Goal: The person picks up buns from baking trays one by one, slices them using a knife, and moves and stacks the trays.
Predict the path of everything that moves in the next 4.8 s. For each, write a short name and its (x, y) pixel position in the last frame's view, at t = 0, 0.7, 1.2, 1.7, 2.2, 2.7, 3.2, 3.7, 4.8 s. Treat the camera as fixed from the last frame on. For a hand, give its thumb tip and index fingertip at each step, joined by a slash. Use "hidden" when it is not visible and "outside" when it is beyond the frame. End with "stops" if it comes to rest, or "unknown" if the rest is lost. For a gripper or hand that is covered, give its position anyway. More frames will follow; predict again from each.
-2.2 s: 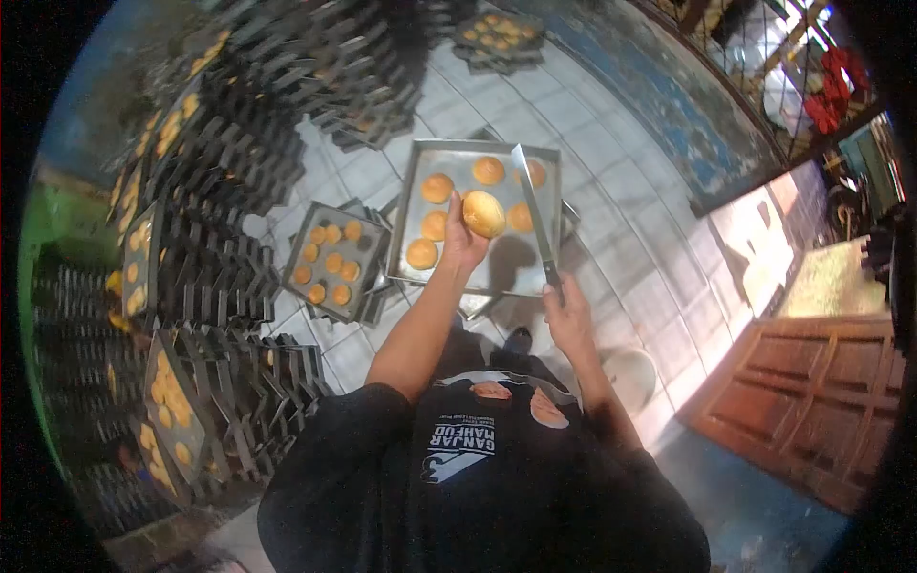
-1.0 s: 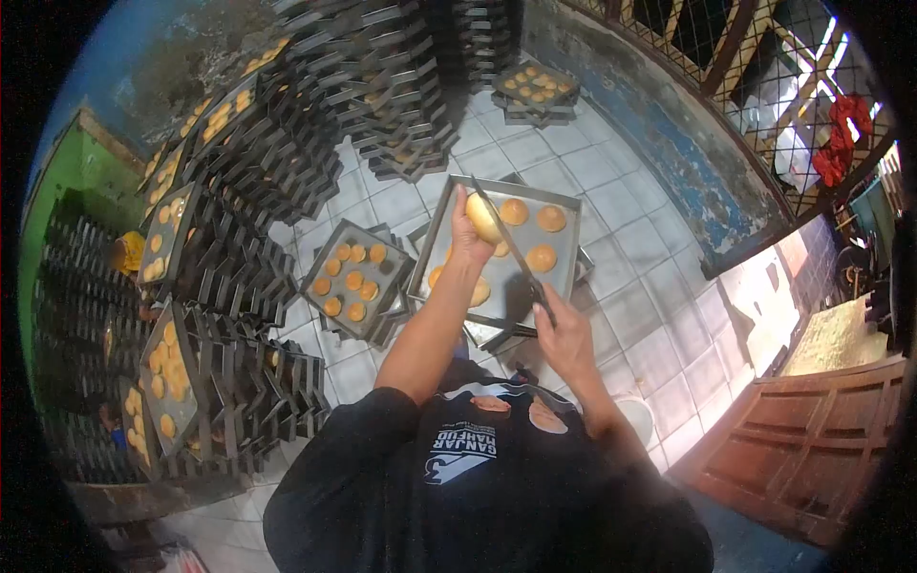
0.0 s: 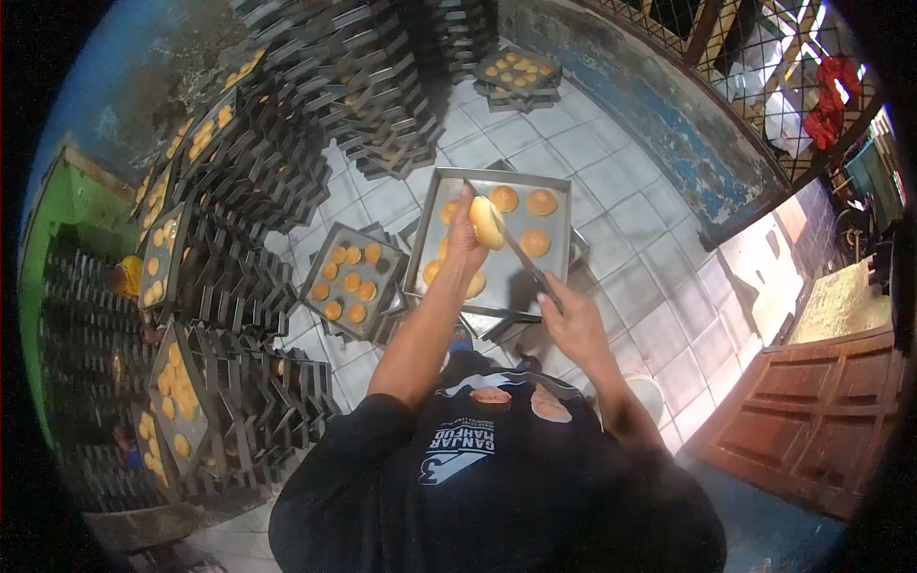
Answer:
long knife with black handle: (516, 249) (513, 245) (516, 255) (515, 261) (507, 262) (572, 337) (577, 332) (566, 245) (511, 241)
round golden bun: (487, 222) (490, 225) (490, 226) (493, 231) (505, 248) (515, 279) stops
round golden bun: (534, 242) (534, 242) (534, 242) (534, 242) (534, 242) (534, 242) (539, 239) (528, 219) (470, 190)
left hand: (459, 188)/(477, 194) (466, 185)/(484, 198) (465, 188)/(485, 199) (466, 194)/(486, 206) (483, 214)/(501, 223) (505, 246)/(510, 259) (546, 236)/(529, 228) (510, 204)/(522, 206) (443, 167)/(467, 172)
right hand: (544, 299)/(545, 275) (538, 286)/(542, 265) (540, 296)/(544, 275) (536, 298)/(542, 275) (525, 294)/(528, 278) (592, 375)/(588, 369) (591, 373)/(591, 365) (581, 301)/(584, 286) (540, 299)/(545, 275)

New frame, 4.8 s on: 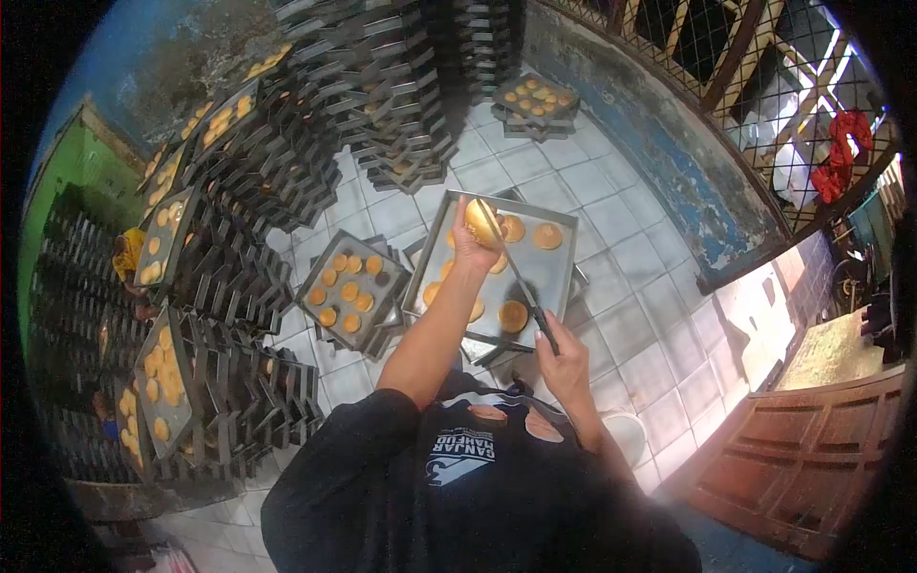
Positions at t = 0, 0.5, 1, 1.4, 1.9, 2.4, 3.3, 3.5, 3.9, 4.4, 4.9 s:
long knife with black handle: (519, 278) (518, 253) (527, 251) (530, 255) (524, 259) (523, 264) (527, 260) (534, 291) (533, 288) (530, 293) (531, 307)
round golden bun: (483, 222) (498, 230) (505, 235) (512, 247) (506, 244) (502, 242) (512, 251) (503, 248) (505, 250) (509, 261) (520, 288)
left hand: (459, 195)/(482, 204) (477, 198)/(499, 209) (484, 200)/(503, 208) (499, 213)/(512, 220) (483, 213)/(503, 226) (484, 215)/(501, 225) (499, 233)/(512, 231) (491, 229)/(503, 227) (494, 233)/(507, 230) (498, 244)/(510, 242) (507, 271)/(525, 271)
right hand: (540, 336)/(547, 313) (539, 313)/(546, 291) (547, 309)/(554, 286) (546, 305)/(551, 286) (541, 310)/(547, 292) (543, 315)/(550, 293) (544, 309)/(550, 292) (554, 336)/(559, 315) (550, 334)/(556, 314) (548, 334)/(553, 315) (543, 346)/(545, 332)

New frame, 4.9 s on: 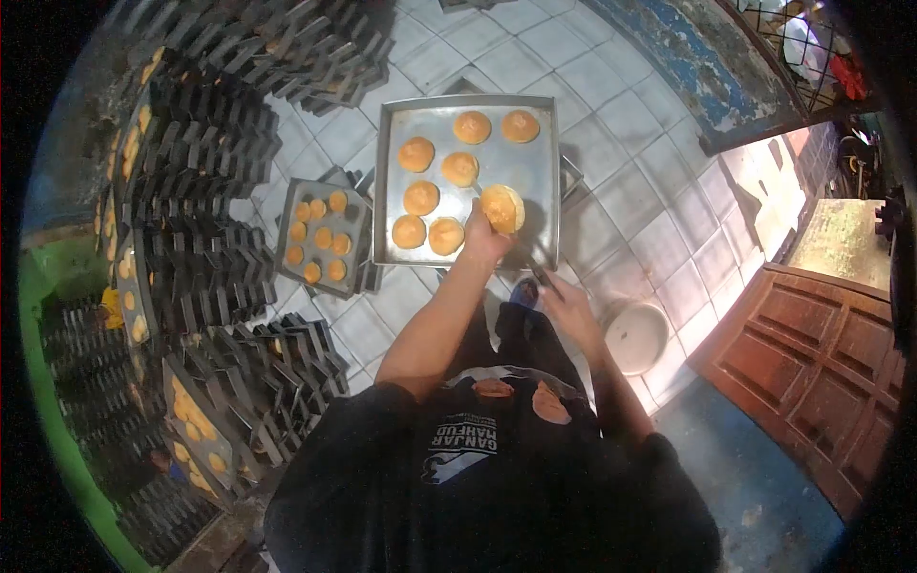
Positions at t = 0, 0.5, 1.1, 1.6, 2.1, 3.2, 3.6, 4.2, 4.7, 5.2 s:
long knife with black handle: (517, 242) (575, 294) (580, 262) (498, 206) (463, 260) (473, 274) (480, 288) (492, 263) (497, 255) (488, 223)
round golden bun: (500, 209) (510, 193) stops
round golden bun: (520, 126) (520, 126) (533, 135) (448, 152) (406, 172) (434, 199) (424, 196) (452, 188) (457, 183) (468, 187)
left hand: (477, 195)/(501, 189) (497, 147)/(498, 157) (538, 126)/(521, 123) (405, 136)/(436, 132) (360, 152)/(393, 153) (394, 171)/(416, 175) (384, 171)/(403, 170) (420, 176)/(441, 166) (426, 174)/(444, 163) (427, 165)/(461, 165)
right hand: (541, 291)/(542, 268) (582, 343)/(583, 330) (587, 323)/(589, 308) (539, 291)/(546, 256) (517, 335)/(519, 300) (519, 347)/(523, 309) (524, 354)/(528, 317) (523, 329)/(531, 290) (529, 320)/(532, 286) (524, 277)/(527, 239)

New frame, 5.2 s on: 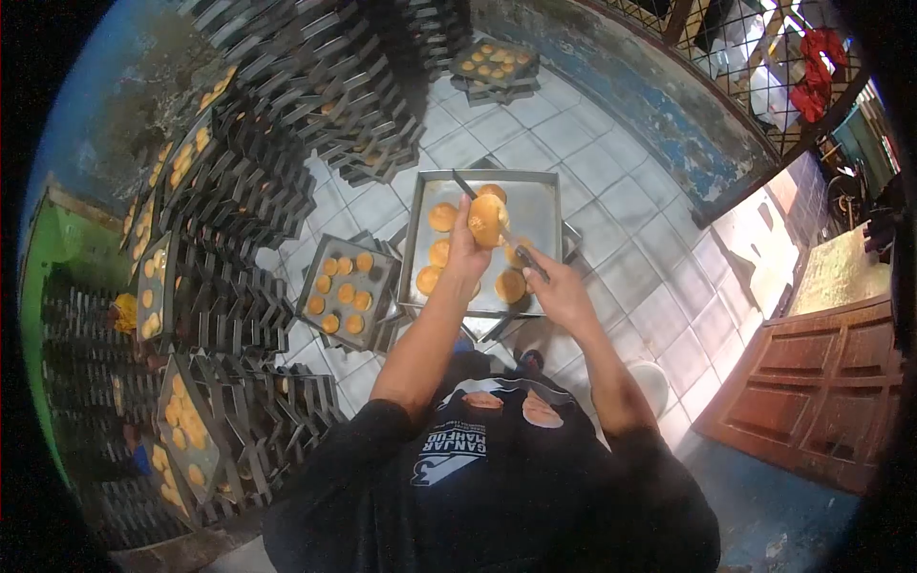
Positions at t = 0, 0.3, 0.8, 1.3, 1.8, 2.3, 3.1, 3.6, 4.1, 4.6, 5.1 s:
long knife with black handle: (503, 233) (520, 268) (510, 228) (570, 323) (566, 320) (538, 215) (493, 219) (498, 222) (494, 228) (491, 232) (486, 236)
round golden bun: (489, 219) (476, 218) (507, 226) (538, 209) stops
round golden bun: (493, 193) (493, 193) (493, 193) (493, 193) (505, 202) (487, 195) (475, 209) (489, 225) stops
left hand: (461, 196)/(485, 201) (450, 198)/(470, 199) (483, 209)/(505, 209) (490, 195)/(504, 201) (510, 194)/(490, 194) (465, 181)/(484, 179) (448, 182)/(468, 185) (461, 193)/(481, 200) (464, 201)/(488, 208) (462, 205)/(488, 212) (453, 204)/(482, 209)
right hand: (529, 273)/(532, 249) (546, 316)/(546, 295) (527, 264)/(528, 246) (584, 364)/(585, 357) (577, 354)/(579, 347) (560, 272)/(556, 267) (532, 286)/(535, 256) (530, 292)/(532, 264) (524, 287)/(527, 257) (521, 282)/(522, 254) (515, 281)/(516, 259)

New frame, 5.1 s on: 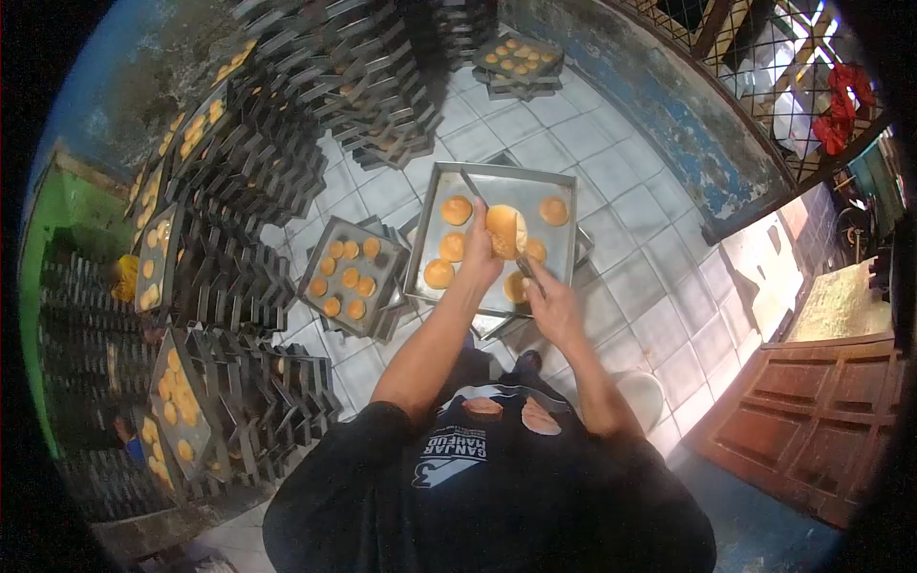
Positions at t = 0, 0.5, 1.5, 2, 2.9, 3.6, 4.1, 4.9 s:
long knife with black handle: (504, 238) (491, 232) hidden hidden hidden (605, 369) (567, 317) (510, 312)
round golden bun: (516, 288) (516, 288) (516, 288) (516, 288) (516, 288) (516, 288) (511, 277) (353, 253)
round golden bun: (533, 251) (533, 251) (533, 251) (533, 251) (533, 251) (533, 251) (516, 248) (338, 253)
round golden bun: (553, 211) (553, 211) (553, 211) (553, 211) (553, 211) (553, 211) (528, 214) (316, 259)
round golden bun: (504, 231) (497, 231) (507, 199) (507, 199) (507, 199) (507, 199) (478, 211) (310, 280)
square metal baking tray: (493, 238) (493, 238) (493, 238) (493, 238) (493, 238) (493, 238) (474, 248) (330, 277)
white plastic bucket: (639, 400) (639, 400) (630, 394) (605, 417) (494, 410) hidden hidden hidden
left hand: (472, 200)/(501, 208) (464, 200)/(493, 205) (494, 345)/(499, 317) (471, 367)/(469, 350) (446, 342)/(443, 329) (437, 295)/(435, 281) (402, 295)/(403, 294) (351, 305)/(338, 307)
right hand: (530, 287)/(532, 264) (515, 271)/(518, 252) (645, 391)/(643, 379) (638, 395)/(642, 389) (538, 450)/(536, 452) (575, 379)/(585, 370) (535, 328)/(550, 315) (483, 341)/(489, 326)

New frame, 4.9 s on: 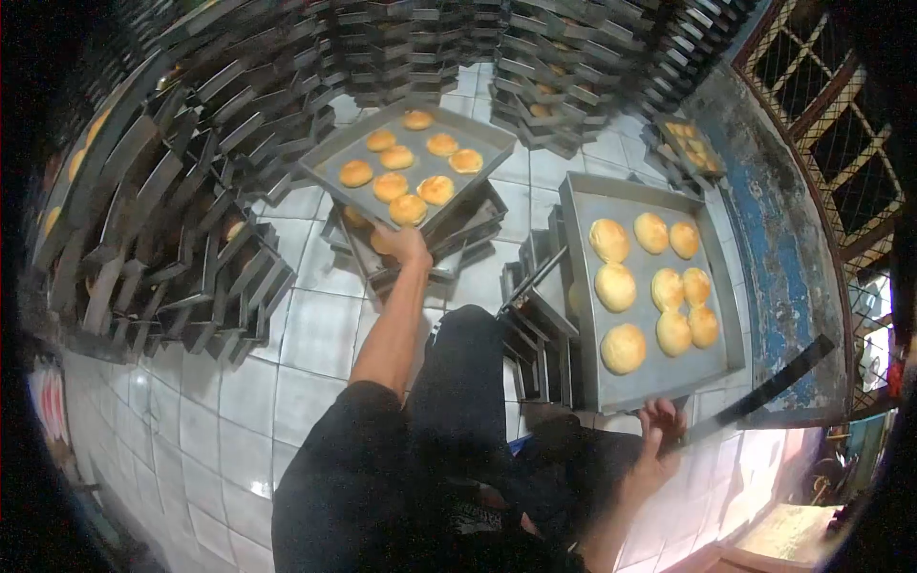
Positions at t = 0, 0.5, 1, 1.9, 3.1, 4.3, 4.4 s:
long knife with black handle: (748, 403) (744, 417) (700, 441) (660, 397) (669, 394) (660, 384) (666, 373)
round golden bun: (466, 160) (487, 179) stops
round golden bun: (441, 145) (465, 164) stops
round golden bun: (417, 119) (441, 140) stops
round golden bun: (380, 140) (406, 167) stops
square metal baking tray: (408, 162) (435, 186) stops
round golden bun: (623, 348) (623, 348) (630, 363) (656, 325) (659, 338) (658, 354) (661, 358)
left hand: (405, 222)/(380, 210) (568, 267)/(573, 249) (632, 388)/(642, 346) (664, 281)/(672, 306) (669, 285)/(675, 310) (666, 305)/(674, 330) (668, 308)/(675, 330)
right hand: (660, 429)/(670, 407) (678, 435)/(684, 421) (648, 480)/(657, 464) (628, 463)/(644, 442) (644, 460)/(659, 436) (642, 439)/(649, 417) (644, 430)/(650, 409)

